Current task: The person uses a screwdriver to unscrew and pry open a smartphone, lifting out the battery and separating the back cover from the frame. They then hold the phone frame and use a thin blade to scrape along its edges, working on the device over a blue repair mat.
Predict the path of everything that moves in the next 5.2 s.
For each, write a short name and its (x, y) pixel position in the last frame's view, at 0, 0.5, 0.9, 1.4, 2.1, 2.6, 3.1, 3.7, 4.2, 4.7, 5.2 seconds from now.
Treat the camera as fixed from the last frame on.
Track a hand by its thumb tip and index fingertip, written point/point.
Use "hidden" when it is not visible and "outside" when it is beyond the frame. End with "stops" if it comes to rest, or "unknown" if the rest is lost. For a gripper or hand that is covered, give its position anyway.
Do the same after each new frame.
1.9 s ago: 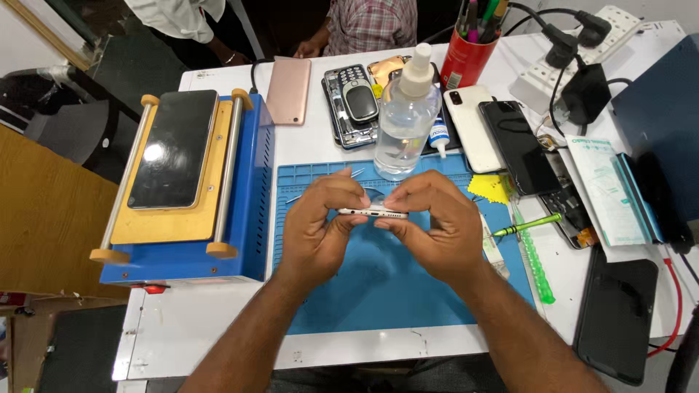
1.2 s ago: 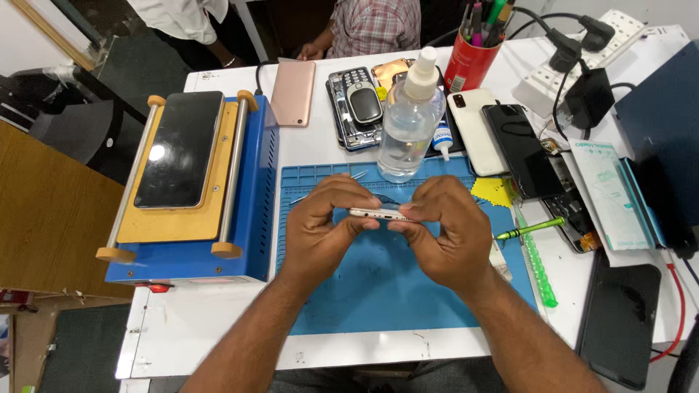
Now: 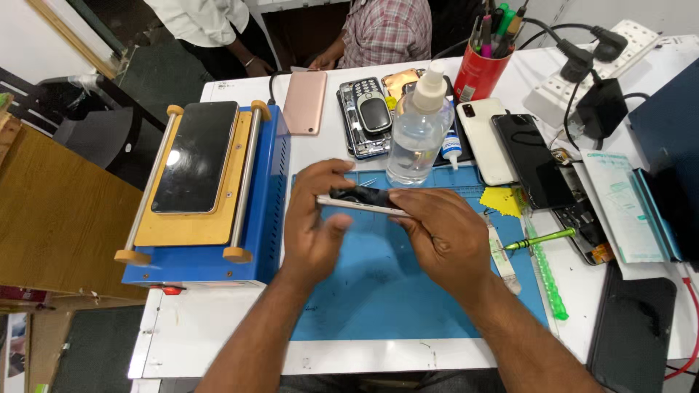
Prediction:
white-front smartphone with gold back: (363, 201) (367, 210) (377, 229) (398, 261) (407, 267) (409, 271) (404, 274) (399, 269) (404, 268) (387, 261) (356, 207)
left hand: (356, 210)/(347, 187) (374, 224)/(356, 209) (381, 245)/(361, 221) (395, 268)/(373, 228) (403, 272)/(383, 234) (404, 273)/(386, 237) (399, 275)/(384, 230) (392, 268)/(372, 232) (398, 269)/(379, 230) (374, 261)/(351, 220) (328, 204)/(315, 143)
right hand: (396, 215)/(396, 197) (396, 220)/(401, 205) (403, 237)/(392, 225) (399, 257)/(390, 238) (398, 252)/(403, 231) (399, 255)/(406, 228) (399, 254)/(407, 229) (406, 273)/(404, 235) (403, 261)/(397, 227) (423, 290)/(395, 240) (374, 258)/(362, 207)

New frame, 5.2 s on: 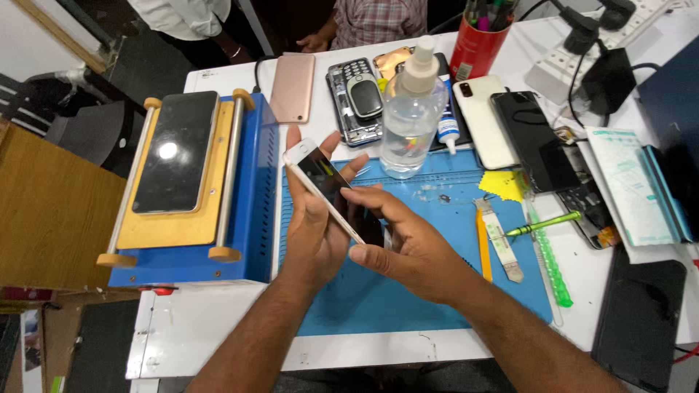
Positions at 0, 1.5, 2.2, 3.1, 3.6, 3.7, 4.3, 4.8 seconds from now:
white-front smartphone with gold back: (340, 200) (341, 221) (339, 222) (326, 222) (331, 221) (319, 214) (312, 198) (316, 189)
left hand: (304, 200)/(294, 132) (300, 189)/(306, 143) (300, 187)/(308, 142) (290, 185)/(295, 138) (299, 194)/(298, 141) (272, 190)/(287, 144) (243, 174)/(275, 127) (283, 163)/(291, 141)
right hand: (360, 253)/(348, 199) (361, 236)/(350, 212) (356, 245)/(347, 214) (351, 254)/(344, 216) (352, 248)/(355, 211) (349, 266)/(350, 217) (364, 239)/(358, 197) (370, 243)/(354, 209)

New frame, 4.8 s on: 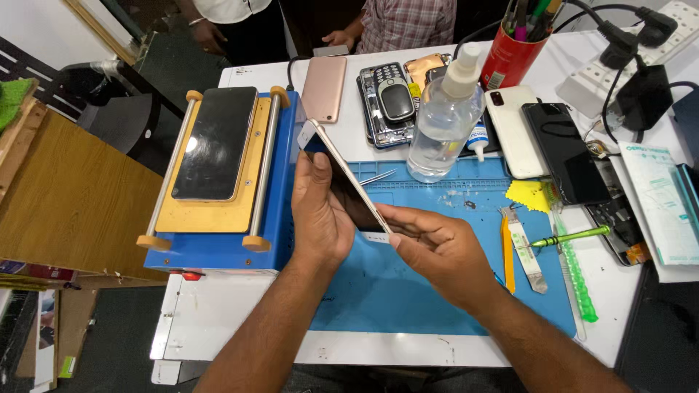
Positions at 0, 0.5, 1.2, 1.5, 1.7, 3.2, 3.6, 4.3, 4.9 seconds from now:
white-front smartphone with gold back: (345, 186) (343, 186) (348, 185) (343, 183) (343, 183) (385, 214) (384, 213) (401, 228) (393, 226)
left hand: (316, 159)/(323, 138) (319, 166)/(320, 144) (334, 161)/(326, 141) (323, 158)/(324, 142) (321, 158)/(323, 142) (387, 189)/(374, 171) (387, 191)/(374, 175) (413, 218)/(389, 190) (404, 211)/(384, 185)
right hand: (394, 240)/(380, 207) (398, 230)/(384, 210) (403, 221)/(389, 209) (398, 235)/(379, 206) (398, 232)/(379, 206) (420, 212)/(408, 194) (417, 217)/(405, 196) (444, 200)/(443, 220) (431, 212)/(428, 217)

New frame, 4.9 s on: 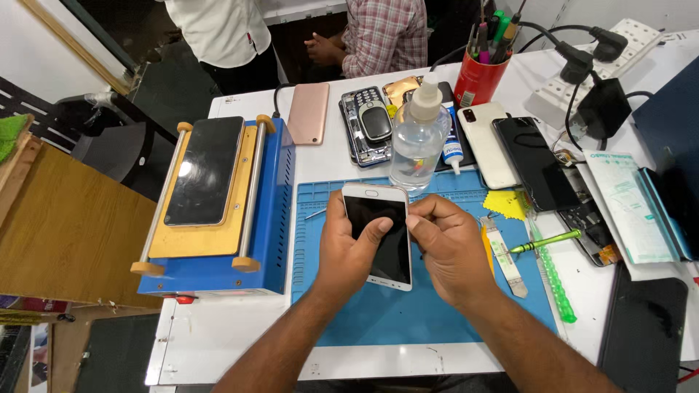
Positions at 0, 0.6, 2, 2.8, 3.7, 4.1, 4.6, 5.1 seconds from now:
white-front smartphone with gold back: (379, 236) (364, 226) (379, 244) (369, 230) (379, 222) (358, 229) (365, 234) (379, 223)
left hand: (388, 220)/(369, 197) (360, 200)/(352, 184) (385, 213)/(378, 195) (381, 215)/(360, 201) (393, 230)/(369, 216) (367, 206)/(344, 194) (376, 217)/(357, 200) (391, 230)/(368, 220)
right hand: (413, 220)/(411, 225) (395, 233)/(384, 201) (404, 212)/(410, 193) (413, 208)/(410, 197) (411, 216)/(416, 212) (418, 218)/(414, 220) (408, 210)/(406, 194) (409, 217)/(415, 208)

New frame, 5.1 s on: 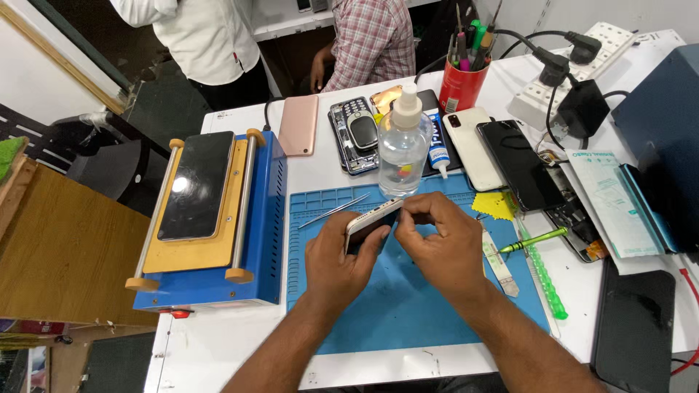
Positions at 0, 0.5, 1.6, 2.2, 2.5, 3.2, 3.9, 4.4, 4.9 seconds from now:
white-front smartphone with gold back: (372, 224) (341, 225) (336, 224) (329, 219) (330, 220) (331, 221) (352, 223) (348, 210) (388, 250)
left hand: (385, 230)/(362, 222) (344, 202)/(322, 189) (331, 196)/(317, 182) (314, 191)/(302, 176) (315, 193)/(306, 178) (300, 190)/(299, 167) (323, 206)/(314, 172) (309, 195)/(295, 164) (390, 275)/(391, 245)
right hand: (402, 216)/(407, 208) (394, 211)/(381, 210) (392, 211)/(386, 206) (360, 256)/(385, 241) (366, 242)/(382, 241) (384, 231)/(364, 207) (366, 266)/(358, 237) (374, 244)/(388, 204) (382, 251)/(379, 245)

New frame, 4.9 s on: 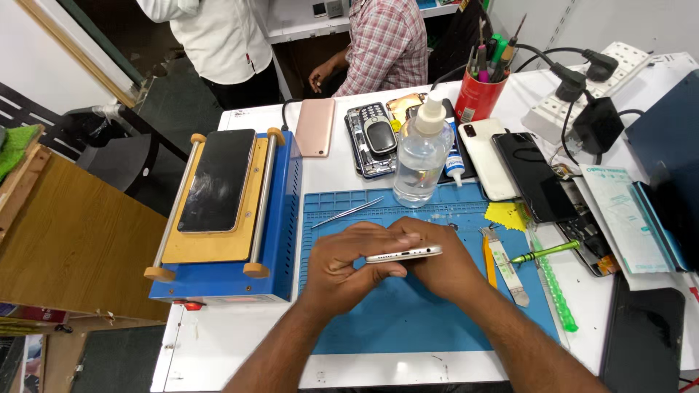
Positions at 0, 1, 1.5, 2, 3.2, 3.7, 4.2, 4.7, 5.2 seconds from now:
white-front smartphone with gold back: (402, 252) (390, 257) (391, 257) (390, 237) (370, 287) (390, 271) (505, 259) (375, 202) (336, 166)
left hand: (406, 275)/(408, 246) (409, 270)/(406, 257) (412, 270)/(407, 253) (385, 237)/(387, 233) (335, 221)/(351, 230) (365, 233)/(372, 195) (412, 247)/(421, 239) (425, 303)/(434, 293) (426, 287)/(431, 283)
right hand: (394, 254)/(391, 247) (390, 262)/(389, 241) (388, 267)/(383, 242) (398, 251)/(406, 233) (378, 349)/(371, 295) (400, 321)/(397, 260) (528, 288)/(486, 234) (391, 203)/(386, 178) (340, 177)/(341, 159)

